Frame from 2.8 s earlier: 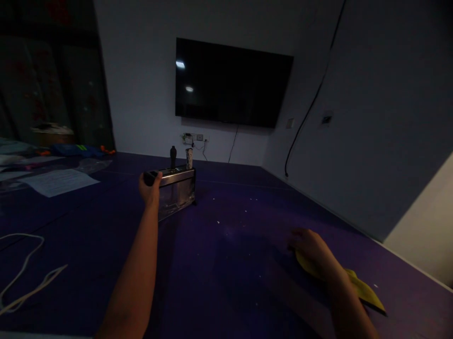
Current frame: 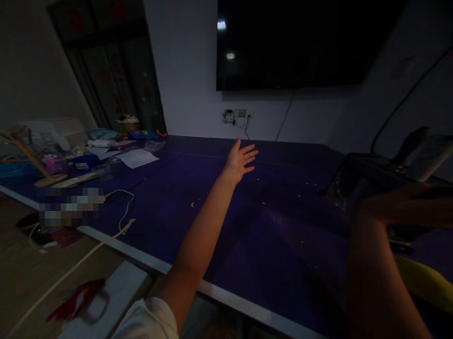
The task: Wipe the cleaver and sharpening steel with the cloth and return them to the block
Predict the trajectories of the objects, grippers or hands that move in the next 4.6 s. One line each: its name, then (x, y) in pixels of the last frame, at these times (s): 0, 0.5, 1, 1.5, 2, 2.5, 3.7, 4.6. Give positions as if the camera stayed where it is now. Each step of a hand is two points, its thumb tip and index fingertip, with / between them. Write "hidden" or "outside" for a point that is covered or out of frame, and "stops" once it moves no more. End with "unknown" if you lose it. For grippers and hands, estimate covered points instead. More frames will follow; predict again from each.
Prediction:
black and steel knife block: (382, 193) (382, 193) (382, 193) (382, 193) (382, 193) (382, 193) (368, 177) (271, 171)
steel cleaver: (429, 158) (429, 158) (429, 158) (429, 158) (429, 158) (429, 158) outside (330, 127)
black-handled sharpening steel: (409, 149) (409, 149) (409, 149) (409, 149) (409, 149) (409, 149) (400, 122) (283, 117)
left hand: (239, 136)/(258, 143) (280, 149)/(307, 146) (268, 151)/(293, 149) (249, 130)/(283, 130) (225, 124)/(222, 148) (209, 125)/(220, 126) (227, 126)/(225, 141) (242, 140)/(237, 133)

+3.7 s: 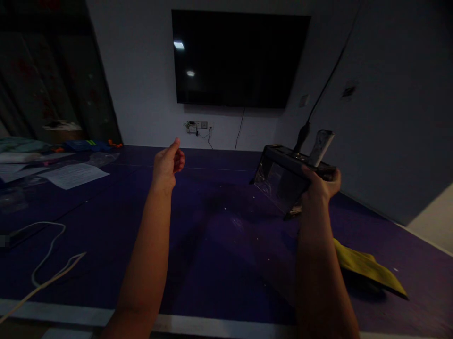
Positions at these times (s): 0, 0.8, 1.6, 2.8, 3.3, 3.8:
black and steel knife block: (287, 179) (217, 181) (180, 179) stops
steel cleaver: (321, 149) (255, 143) (194, 143) (195, 144) (202, 94) (237, 214)
black-handled sharpening steel: (302, 138) (227, 133) (178, 143) stops
yellow and grey cloth: (367, 268) (367, 268) (367, 268) (364, 266) (327, 222) hidden
left hand: (180, 139)/(179, 153) (196, 152)/(192, 146) (171, 162)/(155, 160) (197, 136)/(197, 138) (193, 49)/(191, 58) (245, 252)/(258, 248)
right hand: (306, 167)/(326, 166) (246, 167)/(247, 155) (269, 161)/(268, 161) (335, 265)/(317, 250) (326, 224)/(318, 215) unknown

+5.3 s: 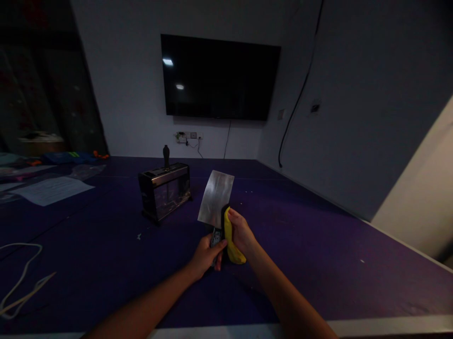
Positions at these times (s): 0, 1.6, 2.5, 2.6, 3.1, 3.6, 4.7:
steel cleaver: (216, 205) (232, 220) (230, 217) (228, 215) (236, 220) (232, 222) (222, 207)
yellow and grey cloth: (232, 237) (254, 227) (245, 231) (239, 234) (251, 230) (249, 232) (238, 239)
left hand: (228, 240)/(222, 244) (235, 257)/(223, 262) (232, 253)/(225, 257) (231, 251)/(224, 255) (235, 260)/(226, 261) (234, 258)/(224, 261) (228, 246)/(223, 258)
right hand: (226, 215)/(224, 211) (253, 207)/(254, 208) (245, 208)/(244, 210) (238, 211)/(237, 212) (251, 207)/(253, 212) (248, 208)/(247, 213) (213, 232)/(200, 224)

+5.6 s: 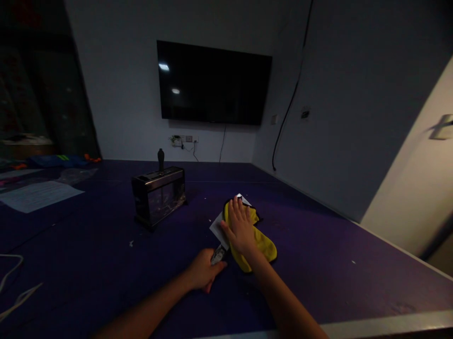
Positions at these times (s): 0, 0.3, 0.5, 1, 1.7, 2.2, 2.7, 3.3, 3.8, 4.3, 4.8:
steel cleaver: (222, 228) (225, 206) (225, 206) (215, 208) (223, 214) (223, 216) (208, 207) (220, 221) (219, 226) (225, 205) (218, 231)
yellow and grey cloth: (251, 237) (240, 240) (240, 240) (242, 240) (239, 247) (238, 244) (227, 248) (234, 243) (248, 239) (240, 239) (244, 239)
left hand: (228, 264)/(220, 266) (224, 252)/(217, 266) (225, 253)/(217, 265) (211, 237)/(213, 249) (208, 239)/(200, 234) (217, 239)/(211, 252) (209, 233)/(203, 248) (216, 249)/(209, 253) (217, 251)/(211, 256) (215, 248)/(208, 256) (218, 254)/(212, 257)
right hand: (222, 222)/(228, 201) (206, 238)/(199, 220) (208, 237)/(200, 220) (247, 211)/(240, 204) (229, 214)/(229, 209) (234, 213)/(234, 208) (220, 236)/(203, 219) (233, 218)/(228, 201) (226, 219)/(224, 202) (211, 233)/(205, 215) (222, 222)/(223, 202)

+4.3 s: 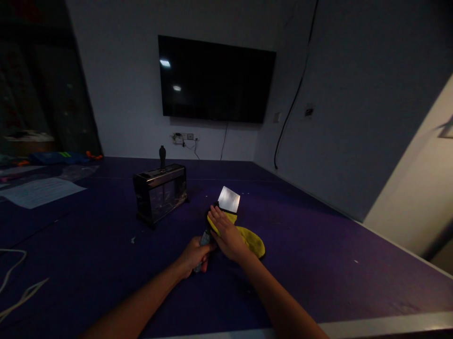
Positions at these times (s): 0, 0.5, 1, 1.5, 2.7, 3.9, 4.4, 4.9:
steel cleaver: (227, 202) (220, 229) (211, 208) (226, 231) (195, 193) (156, 151) (156, 153) (155, 157)
yellow and grey cloth: (242, 236) (246, 237) (240, 240) (248, 237) (238, 248) (235, 246) stops
left hand: (217, 245)/(210, 253) (220, 251)/(214, 255) (210, 237)/(204, 247) (220, 254)/(212, 254) (201, 221)/(193, 231) (136, 148)/(133, 140) (134, 149)/(133, 144) (139, 137)/(136, 131)
right hand: (213, 231)/(207, 212) (224, 220)/(225, 200) (210, 238)/(199, 227) (239, 212)/(239, 196) (212, 231)/(220, 238) (221, 220)/(225, 230) stops

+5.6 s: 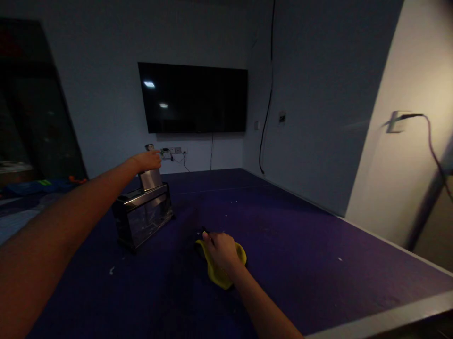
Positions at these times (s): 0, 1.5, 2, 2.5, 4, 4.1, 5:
black-handled sharpening steel: hidden hidden (206, 216) (218, 227) (218, 236) (219, 236) (222, 238)
yellow and grey cloth: (221, 261) (222, 260) (226, 260) (211, 241) hidden (216, 257) hidden
right hand: (204, 236)/(209, 246) (198, 259)/(210, 255) (214, 227)/(211, 237) (221, 219)/(209, 231) unknown

